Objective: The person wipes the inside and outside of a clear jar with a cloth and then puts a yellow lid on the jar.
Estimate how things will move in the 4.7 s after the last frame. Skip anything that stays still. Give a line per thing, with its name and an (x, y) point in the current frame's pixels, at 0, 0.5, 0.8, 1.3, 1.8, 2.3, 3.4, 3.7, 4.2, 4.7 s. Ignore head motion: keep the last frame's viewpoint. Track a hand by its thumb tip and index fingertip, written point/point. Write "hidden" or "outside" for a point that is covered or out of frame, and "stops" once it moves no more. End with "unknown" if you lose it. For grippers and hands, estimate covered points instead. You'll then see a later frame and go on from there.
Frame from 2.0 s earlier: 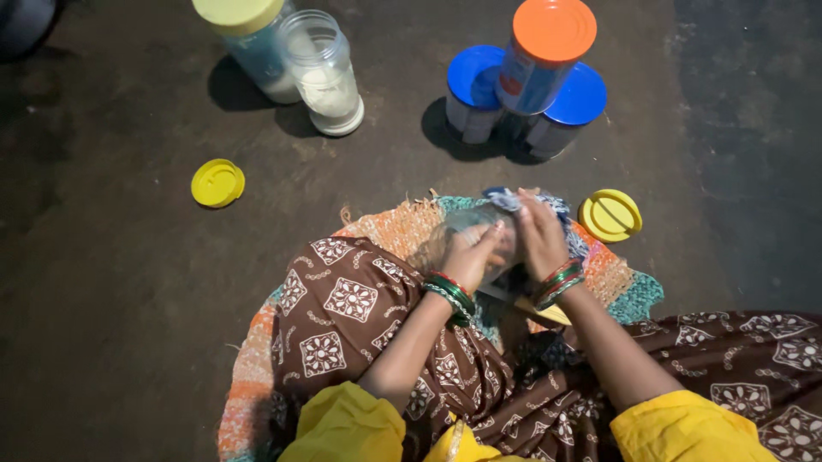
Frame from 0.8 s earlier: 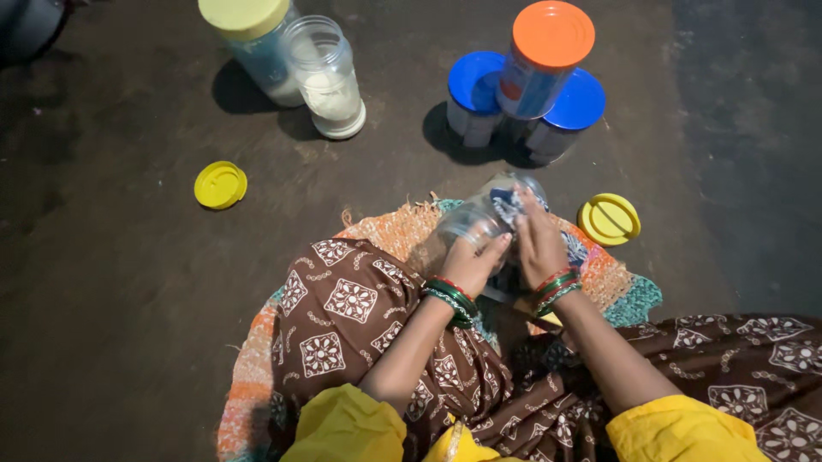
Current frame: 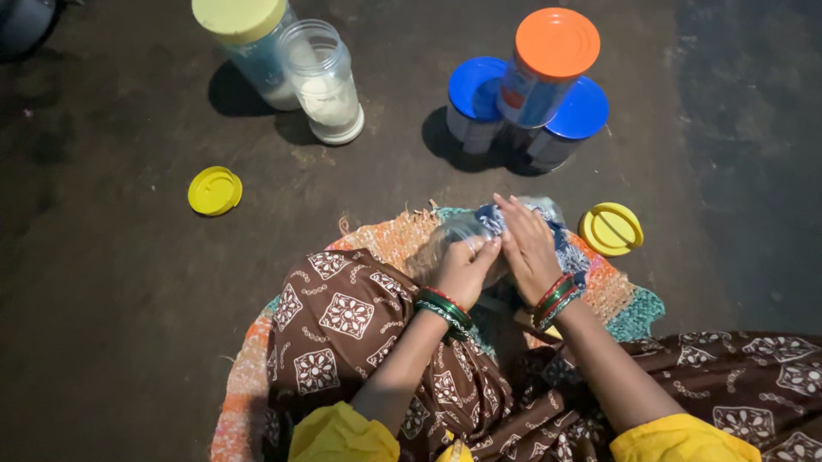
blue and white patterned cloth: (542, 239) (529, 235) (534, 235) (539, 232) (538, 230) (591, 238) (578, 238) (540, 242) stops
left hand: (496, 242)/(502, 248) (491, 242)/(494, 238) (492, 245)/(498, 242) (512, 269)/(509, 259) (501, 238)/(498, 242) (504, 268)/(506, 254) (493, 255)/(495, 243) stops
right hand: (505, 232)/(497, 203) (509, 234)/(513, 205) (531, 221)/(531, 224) (537, 214)/(544, 192) (516, 225)/(513, 205) (654, 204)/(637, 192) (641, 200)/(614, 196) (515, 239)/(527, 213) (519, 242)/(526, 222) (520, 244)/(527, 222)

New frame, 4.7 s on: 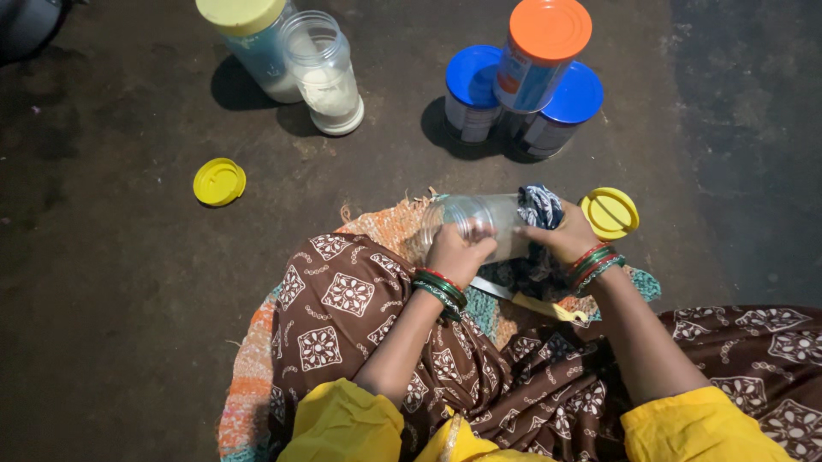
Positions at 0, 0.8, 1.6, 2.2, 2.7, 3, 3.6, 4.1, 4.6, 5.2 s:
clear plastic jar: (488, 226) (487, 225) (496, 218) (502, 222) (507, 241) (495, 235) (467, 242) (488, 239) (515, 292) (484, 232)
blue and white patterned cloth: (539, 228) (539, 229) (571, 220) (555, 257) (578, 207) (581, 223) (531, 235) (544, 228) (571, 282) (553, 278)
left hand: (491, 243)/(492, 234) (492, 241)/(494, 233) (448, 219)/(462, 221) (474, 220)/(461, 248) (451, 208)/(453, 233) (445, 208)/(450, 218) (456, 200)/(418, 172) (507, 244)/(452, 190) (503, 282)/(516, 213) (509, 246)/(452, 180)
right hand: (520, 231)/(527, 210) (528, 229)/(530, 206) (604, 181)/(565, 178) (571, 194)/(544, 194) (580, 213)/(572, 202) (600, 196)/(594, 202) (506, 219)/(501, 236) (534, 206)/(518, 205) (553, 191)/(518, 207) (599, 232)/(642, 211)

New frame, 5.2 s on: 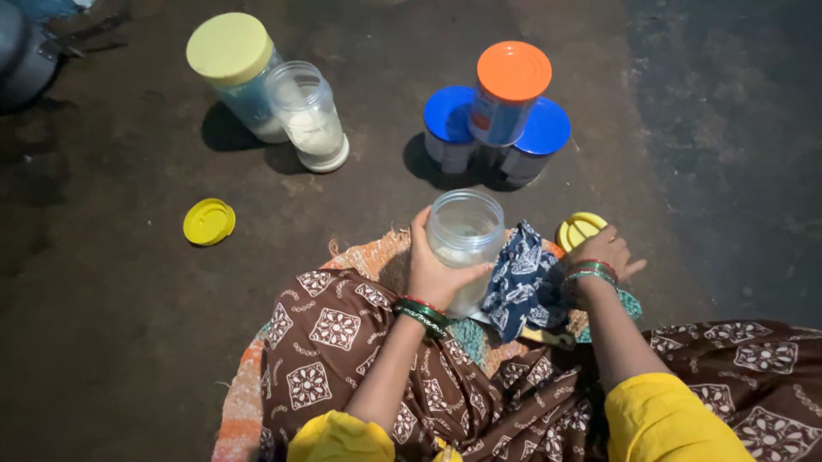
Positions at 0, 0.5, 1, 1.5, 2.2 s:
clear plastic jar: (464, 254) (492, 242) (494, 255) (496, 262) (501, 264)
yellow lid with handle: (583, 234) (518, 203) (506, 239) (510, 248) (515, 250)
left hand: (488, 266)/(431, 206) (507, 280)/(458, 201) (507, 293)/(470, 206) (501, 295)/(474, 212) (509, 299)/(479, 214)
right hand: (575, 250)/(612, 229) (566, 172)/(560, 199) (531, 211)/(549, 232) (540, 229)/(543, 228) (526, 203)/(529, 253)

